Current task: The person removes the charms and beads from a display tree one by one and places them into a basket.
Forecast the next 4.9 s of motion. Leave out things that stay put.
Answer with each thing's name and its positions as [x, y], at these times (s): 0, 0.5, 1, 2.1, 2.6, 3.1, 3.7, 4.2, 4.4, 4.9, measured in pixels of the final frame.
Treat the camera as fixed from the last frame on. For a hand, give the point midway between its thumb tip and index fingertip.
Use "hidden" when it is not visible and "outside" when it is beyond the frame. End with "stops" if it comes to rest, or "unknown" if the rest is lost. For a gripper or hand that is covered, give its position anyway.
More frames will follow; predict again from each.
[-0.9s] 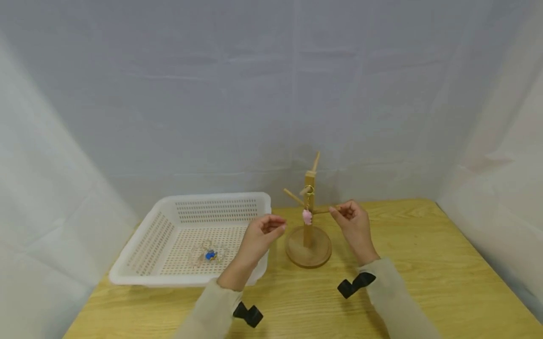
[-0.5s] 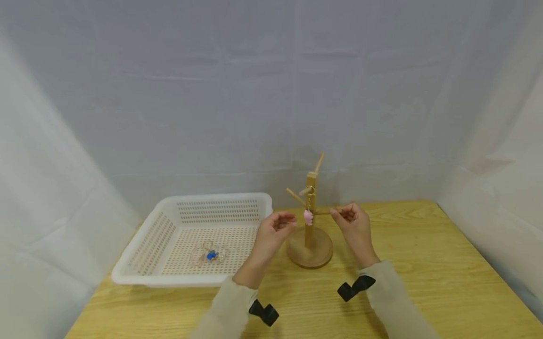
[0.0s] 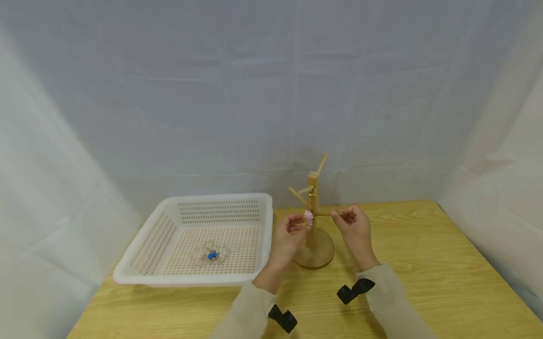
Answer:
pink charm with gold key ring: [309, 216] [309, 214] [309, 214] [307, 212] [305, 207] [303, 202] [298, 199] [286, 199] [277, 204] [255, 216]
left hand: [298, 220] [299, 218] [301, 214] [300, 213] [299, 209] [297, 205] [292, 201] [281, 201] [273, 205] [251, 215]

